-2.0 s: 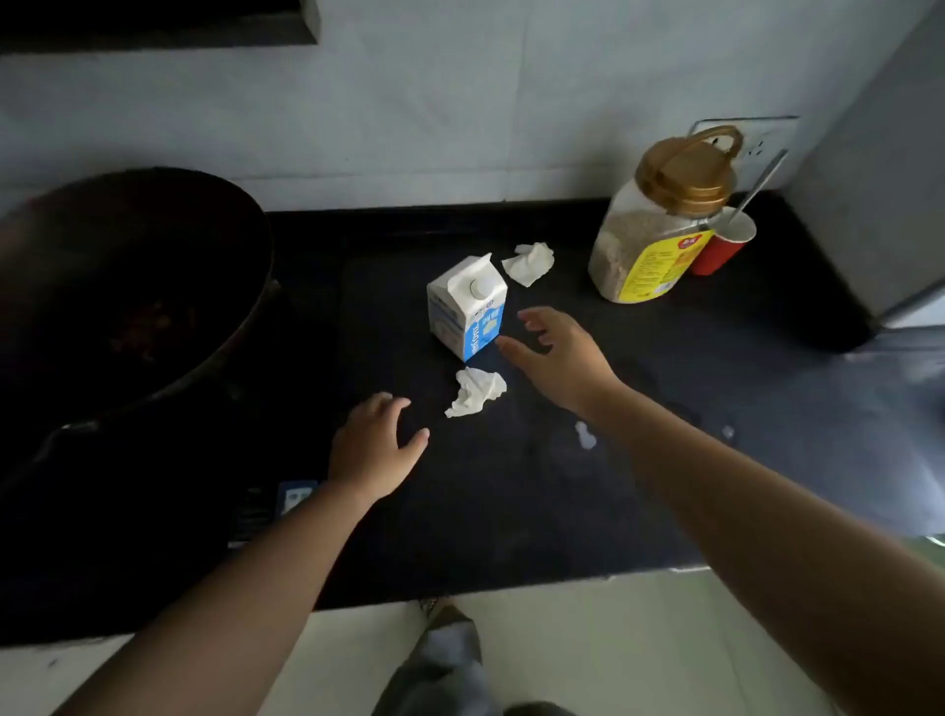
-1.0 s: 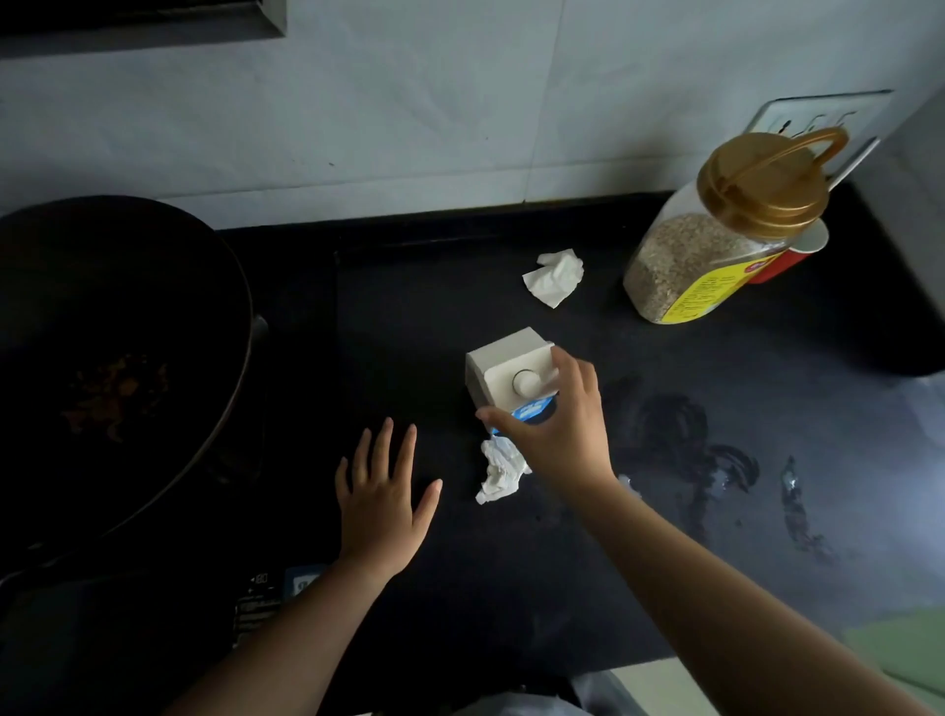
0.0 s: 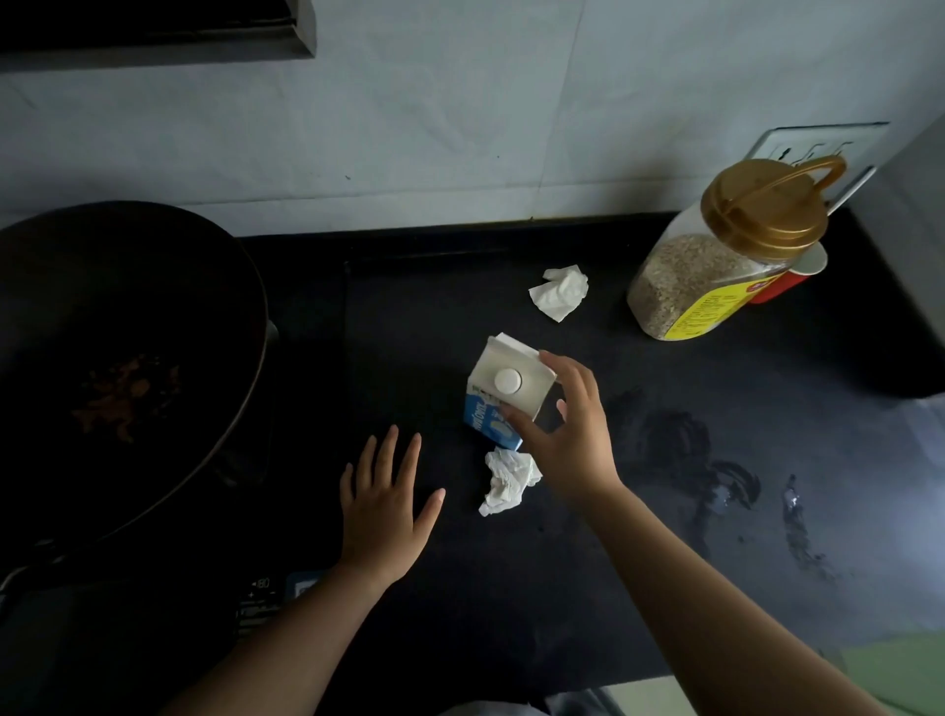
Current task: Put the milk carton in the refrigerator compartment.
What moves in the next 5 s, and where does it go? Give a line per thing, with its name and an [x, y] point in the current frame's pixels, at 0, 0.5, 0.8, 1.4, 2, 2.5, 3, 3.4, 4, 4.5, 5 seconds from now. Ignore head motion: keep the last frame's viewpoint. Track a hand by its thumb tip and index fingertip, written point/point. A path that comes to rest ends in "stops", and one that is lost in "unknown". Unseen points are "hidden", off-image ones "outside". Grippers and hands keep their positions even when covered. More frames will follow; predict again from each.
blue and white milk carton: [506, 393] [572, 482] [697, 698] outside hidden hidden hidden hidden hidden hidden hidden
left hand: [438, 491]/[413, 445] [443, 518]/[413, 487] outside/[513, 701] outside unknown
right hand: [504, 411]/[538, 354] [562, 479]/[586, 418] [677, 696]/[692, 630] outside unknown

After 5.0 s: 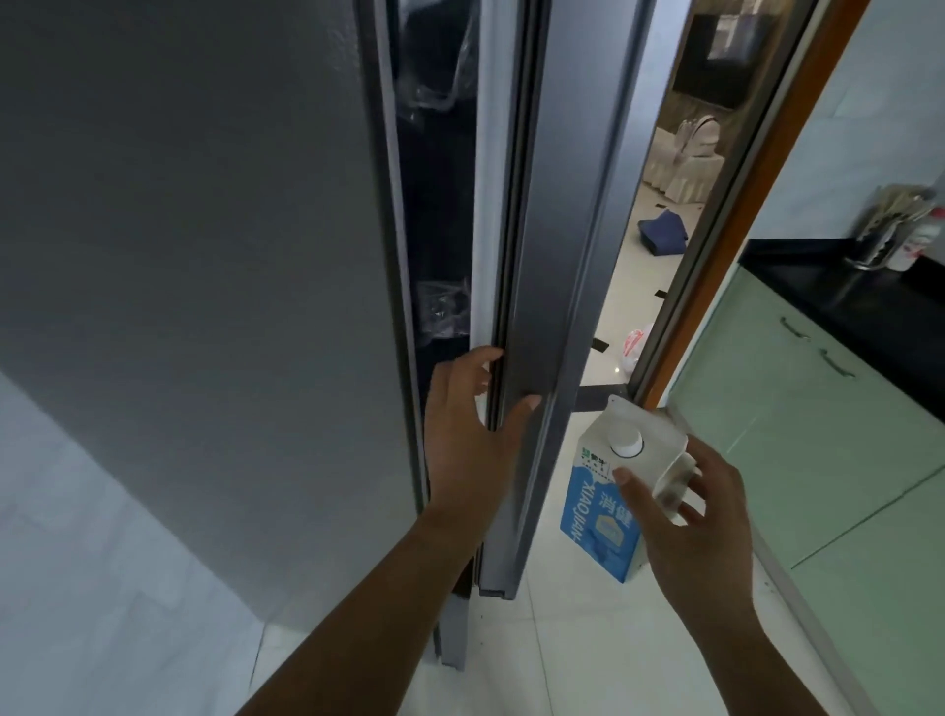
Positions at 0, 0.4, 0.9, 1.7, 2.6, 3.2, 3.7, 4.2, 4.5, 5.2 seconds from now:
blue and white milk carton: [622, 487] [711, 502] [782, 468] [742, 335] [566, 246] [419, 159] [375, 170] [363, 165] [358, 164] [345, 172]
grey upper refrigerator door: [558, 266] [638, 259] [647, 221] [670, 177] [556, 172] stops
left hand: [536, 397]/[502, 349] [630, 400]/[614, 353] [681, 311]/[683, 279] [648, 223]/[659, 206] [480, 219]/[475, 192] [390, 234]/[353, 245] [366, 254]/[340, 261] [365, 253]/[341, 256] [363, 257]/[339, 257] [374, 247]/[344, 257]
right hand: [615, 473]/[660, 439] [705, 492]/[757, 454] [774, 460]/[833, 424] [743, 328]/[761, 304] [570, 236]/[575, 216] [422, 134]/[424, 110] [374, 149]/[376, 124] [368, 167]/[368, 120] [365, 173]/[365, 124] [394, 224]/[388, 220]

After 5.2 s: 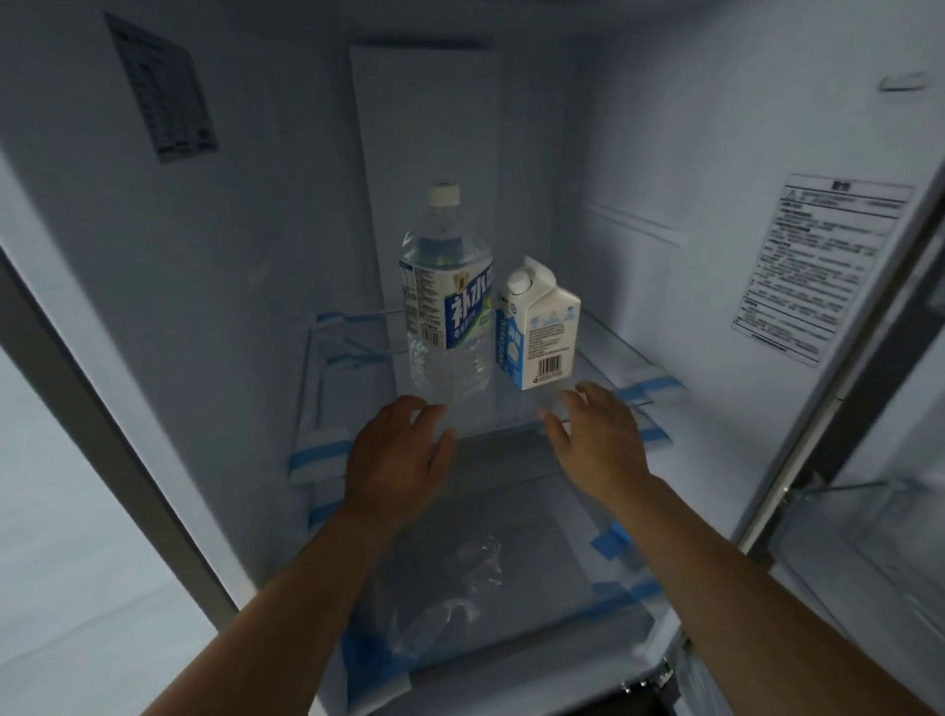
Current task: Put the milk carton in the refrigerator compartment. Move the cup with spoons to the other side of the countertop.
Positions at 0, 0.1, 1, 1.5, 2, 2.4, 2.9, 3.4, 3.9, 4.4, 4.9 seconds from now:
grey upper refrigerator door: [879, 539] [879, 539] [879, 539] hidden hidden hidden hidden hidden outside [454, 445] outside
left hand: [449, 431]/[439, 418] [454, 438]/[439, 419] outside/[931, 618] outside unknown
right hand: [548, 412]/[563, 401] [553, 424]/[567, 406] outside unknown

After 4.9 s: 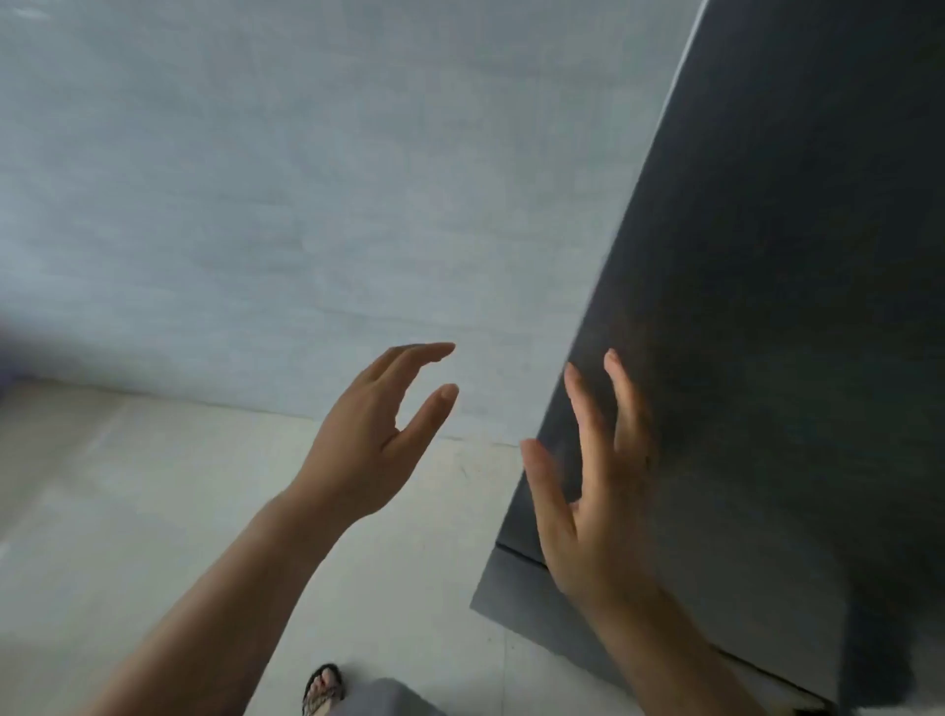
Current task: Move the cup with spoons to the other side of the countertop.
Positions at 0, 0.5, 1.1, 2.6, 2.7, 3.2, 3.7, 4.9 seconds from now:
left hand: [448, 383]/[456, 343] outside/[171, 684] outside unknown
right hand: [527, 434]/[567, 366] [257, 642]/[273, 592] outside unknown

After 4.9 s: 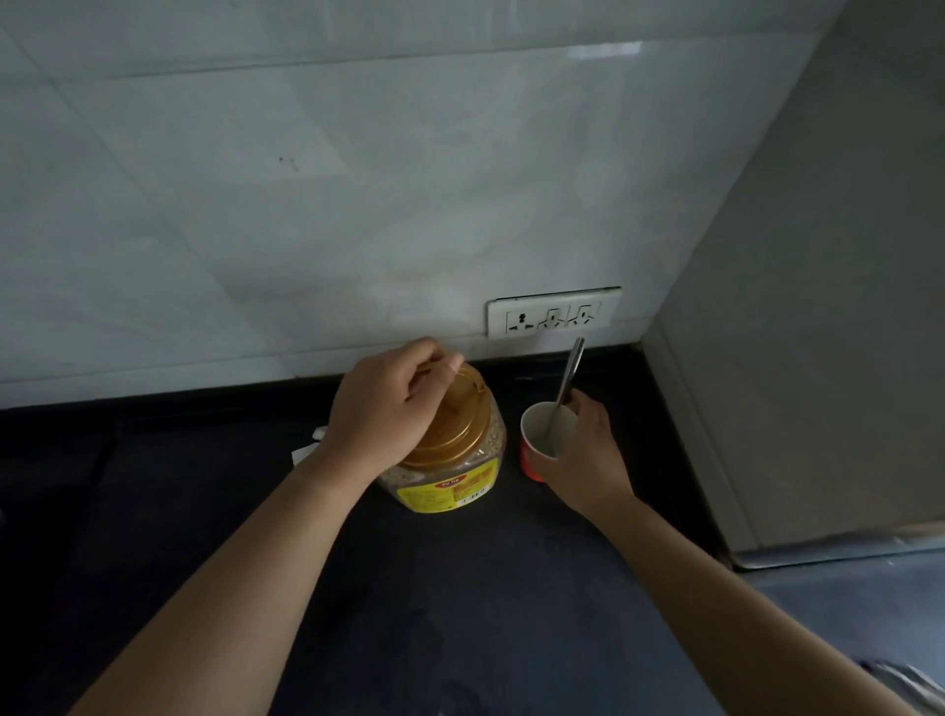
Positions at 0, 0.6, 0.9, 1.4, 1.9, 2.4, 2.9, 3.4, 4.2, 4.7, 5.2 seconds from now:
oat jar with gold lid and yellow label: [443, 443] [433, 482] [473, 564] outside outside outside outside hidden outside outside outside
red paper cup: [546, 440] [611, 556] [684, 676] outside outside outside outside outside outside outside outside
metal spoon: [564, 390] [656, 506] [750, 615] [764, 698] outside hidden hidden hidden outside outside outside
left hand: [456, 356]/[454, 376] [456, 406]/[455, 422] [526, 499]/[507, 522] outside unknown
right hand: [524, 452]/[569, 390] [578, 586]/[635, 521] outside/[715, 645] outside outside unknown

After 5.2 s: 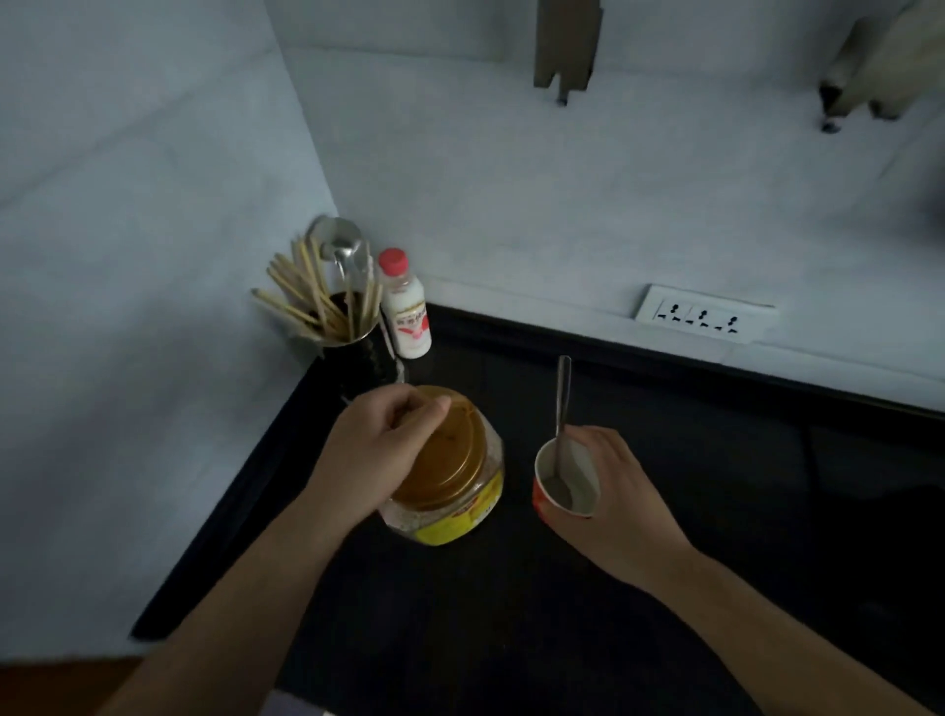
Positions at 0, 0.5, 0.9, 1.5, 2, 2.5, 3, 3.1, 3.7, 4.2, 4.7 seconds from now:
oat jar with gold lid and yellow label: [444, 468] [421, 353] [447, 321] [465, 307] [468, 304] [468, 304] [469, 304] [469, 305] [466, 306] [451, 307] [451, 307]
red paper cup: [564, 478] [520, 410] [532, 383] [550, 359] [537, 354] [539, 364] [537, 372] stops
metal spoon: [561, 424] [514, 352] [531, 323] [552, 305] [538, 309] [546, 318] [547, 317] [545, 318] [566, 280] [470, 271] [407, 276]
left hand: [448, 395]/[447, 415] [432, 272]/[428, 293] [477, 244]/[460, 262] [488, 244]/[474, 259] [487, 246]/[474, 260] [489, 238]/[480, 255] [489, 238]/[481, 256] [490, 239]/[480, 255] [483, 245]/[482, 232] [402, 319]/[412, 303] [351, 328]/[358, 317]
right hand: [538, 502]/[554, 431] [478, 408]/[512, 351] [492, 378]/[528, 322] [518, 352]/[546, 310] [510, 353]/[537, 311] [515, 366]/[546, 323] [532, 322]/[552, 306] [540, 310]/[548, 305] [581, 260]/[579, 253] [507, 238]/[500, 235] [440, 242]/[434, 240]

